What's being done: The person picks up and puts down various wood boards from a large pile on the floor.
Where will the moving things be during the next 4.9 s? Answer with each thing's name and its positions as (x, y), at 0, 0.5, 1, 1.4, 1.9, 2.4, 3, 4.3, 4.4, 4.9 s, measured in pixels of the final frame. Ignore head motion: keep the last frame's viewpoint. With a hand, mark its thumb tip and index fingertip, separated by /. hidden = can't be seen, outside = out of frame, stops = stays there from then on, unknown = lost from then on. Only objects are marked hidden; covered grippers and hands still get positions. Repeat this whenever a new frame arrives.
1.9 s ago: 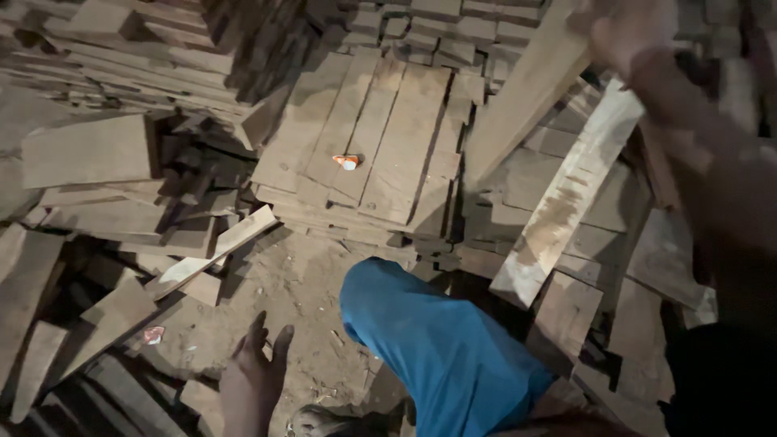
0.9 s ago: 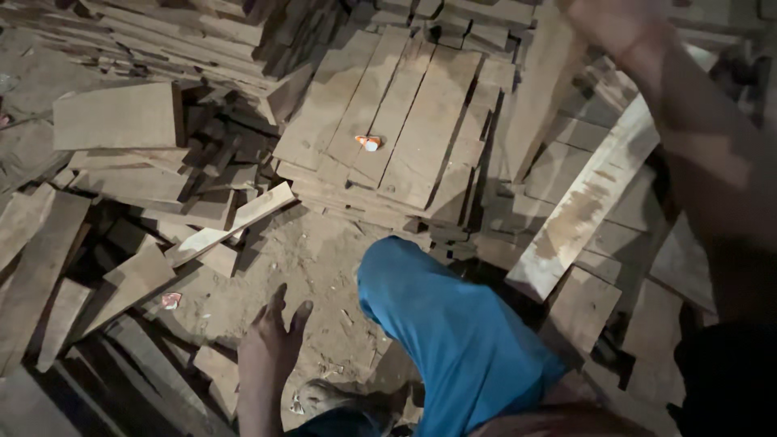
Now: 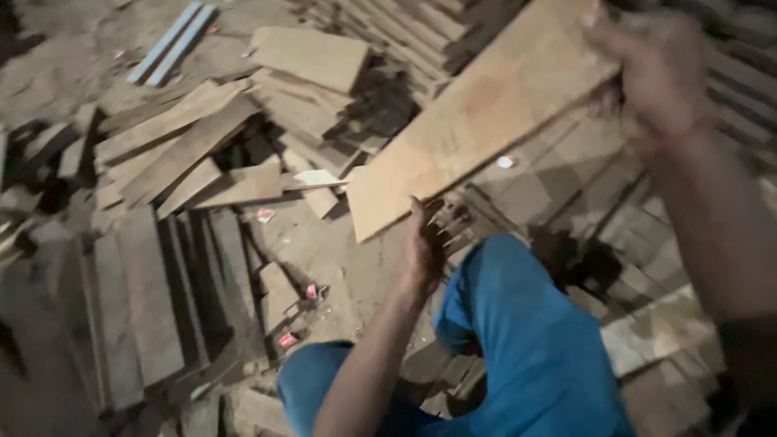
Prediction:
wide tan board with reddish patch: (486, 115) (405, 148) (410, 148) (306, 37) (200, 119) stops
wide plain tan board: (571, 182) (571, 182) (571, 182) (571, 182) (571, 182) (571, 182) (558, 153) (585, 166) (587, 162) (602, 147)
left hand: (412, 205)/(446, 204) (353, 197)/(362, 190) (311, 197)/(325, 184) (311, 193)/(335, 178) (299, 188)/(317, 177) (287, 193)/(308, 188) (305, 196)/(321, 193) (311, 193)/(324, 190) (312, 192)/(325, 190) (317, 187)/(328, 183)
right hand: (598, 34)/(593, 57) (514, 128)/(498, 136) (499, 133)/(476, 137) (334, 15)/(320, 40) (363, 69)/(349, 96) (556, 211)/(558, 217) (507, 229)/(539, 210) (573, 220)/(582, 232) (575, 219)/(585, 245) (625, 178)/(603, 181)

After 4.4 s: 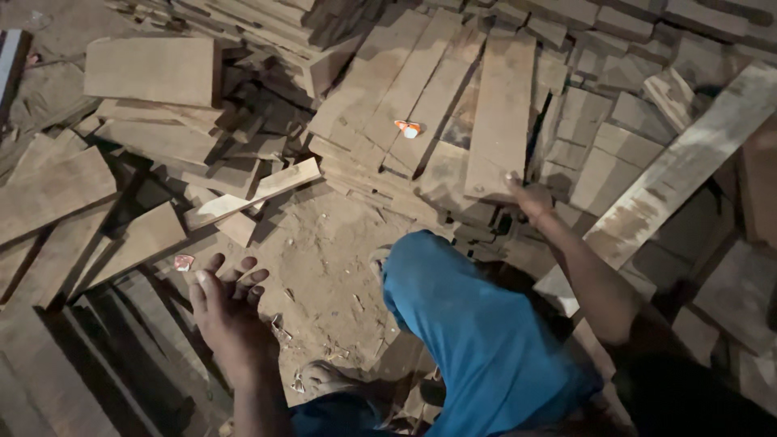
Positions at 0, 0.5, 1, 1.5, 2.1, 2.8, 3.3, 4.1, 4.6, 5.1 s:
wide plain tan board: (501, 115) (511, 103) (611, 102) (605, 96) (613, 96) (640, 108) (607, 130) (521, 128) (294, 256) (208, 302)
left hand: (198, 274)/(217, 257) (199, 268)/(216, 252) (202, 260)/(219, 246) (206, 259)/(219, 247) (215, 256)/(224, 244) (230, 250)/(239, 233) (235, 254)/(242, 236) (275, 245)/(288, 229) (259, 238)/(274, 217) (225, 263)/(232, 245)
right hand: (505, 175)/(520, 197) (541, 129)/(521, 135) (642, 140)/(624, 142) (592, 154)/(609, 156) (606, 139)/(631, 138) (683, 114)/(681, 123) (624, 159)/(645, 158) (612, 116)/(585, 111) (389, 155)/(377, 181) (363, 192)/(336, 215)

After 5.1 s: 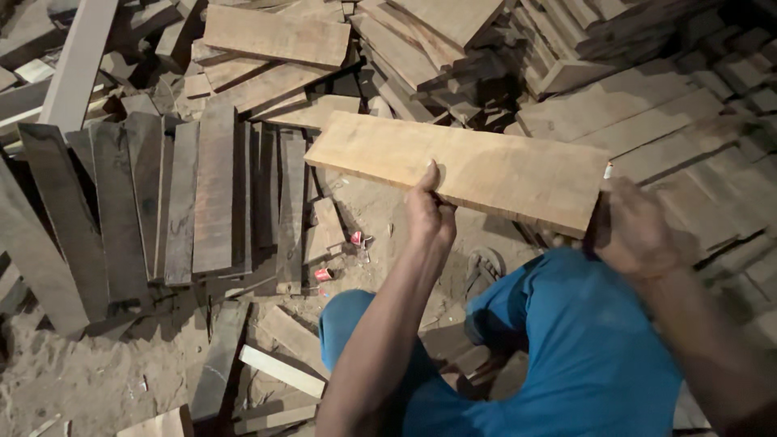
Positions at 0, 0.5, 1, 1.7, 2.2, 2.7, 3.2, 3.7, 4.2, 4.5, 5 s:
wide plain tan board: (461, 168) (472, 160) (347, 63) (292, 19) stops
narrow rough-edged plank: (674, 143) (674, 143) (674, 143) (674, 143) (674, 143) (696, 149) (694, 160) (725, 178) (735, 179) outside outside
small orange and white wrapper: (607, 171) (607, 171) (607, 171) (607, 171) (607, 171) (607, 171) (624, 185) (672, 228) (688, 227) outside hidden
left hand: (430, 162)/(435, 155) (415, 156)/(431, 146) (385, 144)/(409, 132) (395, 141)/(413, 130) (414, 138)/(431, 139) (410, 144)/(425, 146) (420, 135)/(431, 138) (423, 137)/(432, 141) (428, 136)/(438, 139) (430, 136)/(441, 138) (438, 138)/(444, 140)
right hand: (619, 171)/(558, 180) (585, 182)/(546, 195) outside (566, 146)/(555, 151) (592, 257)/(598, 254) (569, 205)/(610, 196) (593, 232)/(634, 213) (640, 257)/(703, 250) (649, 251)/(724, 247) (747, 275)/outside outside

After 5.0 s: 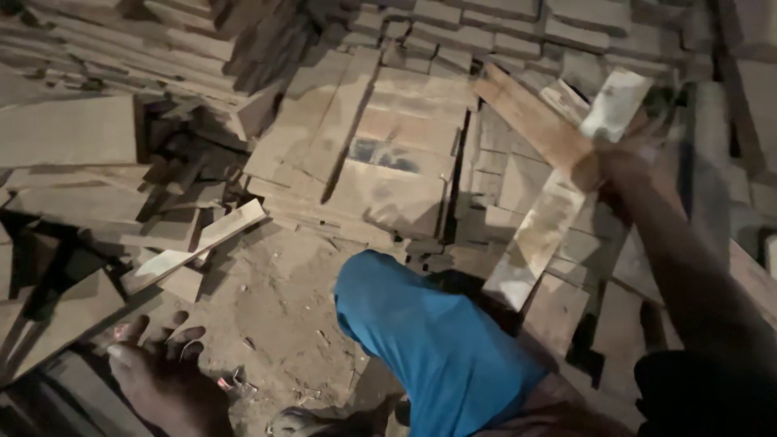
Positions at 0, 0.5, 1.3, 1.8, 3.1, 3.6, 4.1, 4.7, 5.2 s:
narrow rough-edged plank: (537, 127) (520, 132) (525, 123) (513, 130) (268, 234) (225, 257) (244, 257) (10, 185) outside
left hand: (110, 348)/(140, 321) (124, 347)/(150, 324) (120, 343)/(145, 321) (134, 336)/(149, 320) (185, 299)/(211, 276) (126, 339)/(137, 316) (140, 337)/(162, 323) (40, 423)/(80, 368) (69, 386)/(89, 359)
right hand: (589, 137)/(631, 121) (527, 175)/(564, 137) (538, 178)/(576, 129) (528, 188)/(554, 145) (272, 275)/(240, 311) (268, 239)/(257, 279) (256, 295)/(253, 319) outside (202, 308)/(186, 281)

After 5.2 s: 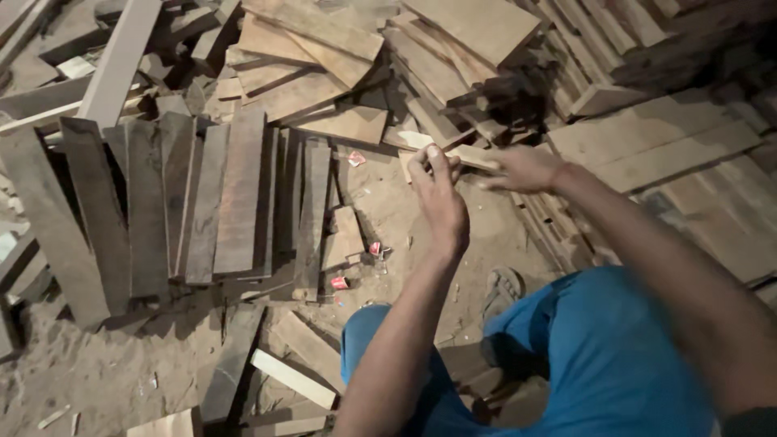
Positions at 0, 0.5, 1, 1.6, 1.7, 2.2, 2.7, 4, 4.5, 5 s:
narrow yellowish plank: (680, 155) (680, 155) (681, 149) (678, 149) (688, 156) (712, 188) (717, 210) outside outside outside
left hand: (433, 153)/(436, 149) (443, 152)/(439, 146) (522, 177)/(511, 169) (545, 188)/(531, 162) (549, 192)/(537, 165) (548, 205)/(542, 173) (548, 204)/(545, 170) (504, 203)/(505, 167) (485, 205)/(477, 172) (509, 204)/(508, 167)
right hand: (481, 185)/(481, 160) (578, 249)/(584, 243) (577, 205)/(594, 182) (557, 207)/(573, 186) (572, 223)/(586, 206) (632, 255)/(704, 254) (662, 286)/(693, 299) (773, 411)/outside outside outside

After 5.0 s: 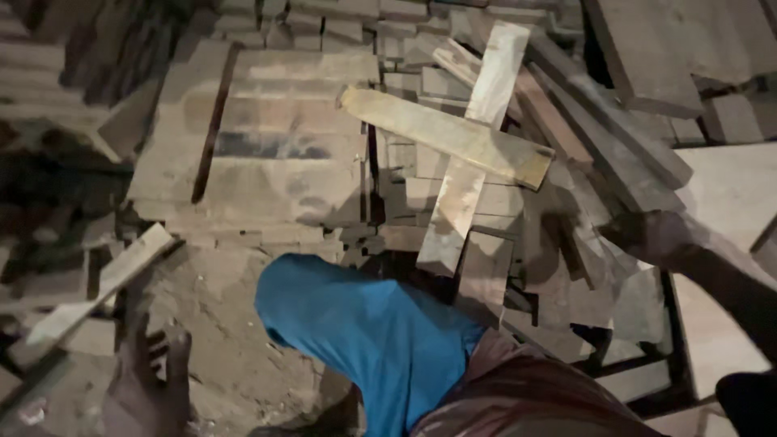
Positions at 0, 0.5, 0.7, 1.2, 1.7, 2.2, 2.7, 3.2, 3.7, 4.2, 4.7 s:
narrow yellowish plank: (447, 136) (430, 124) (433, 123) (431, 166) (401, 147) (382, 131) (147, 256) (96, 429) outside outside (115, 401)
long pinkish plank: (662, 216) (688, 228) (688, 228) (688, 228) hidden hidden hidden hidden hidden hidden hidden
left hand: (184, 338)/(139, 316) (190, 335)/(150, 313) (193, 336)/(152, 315) (199, 326)/(161, 304) (198, 335)/(155, 315) (186, 337)/(138, 323) (48, 389)/(67, 359) outside outside outside outside
right hand: (599, 237)/(602, 223) (482, 169)/(494, 123) (483, 190)/(499, 145) (479, 255)/(503, 204) (447, 229)/(469, 169) (439, 142)/(406, 144) (230, 223)/(202, 263) (194, 377)/(161, 365) (213, 356)/(203, 336) (218, 327)/(222, 315) (244, 299)/(248, 303)

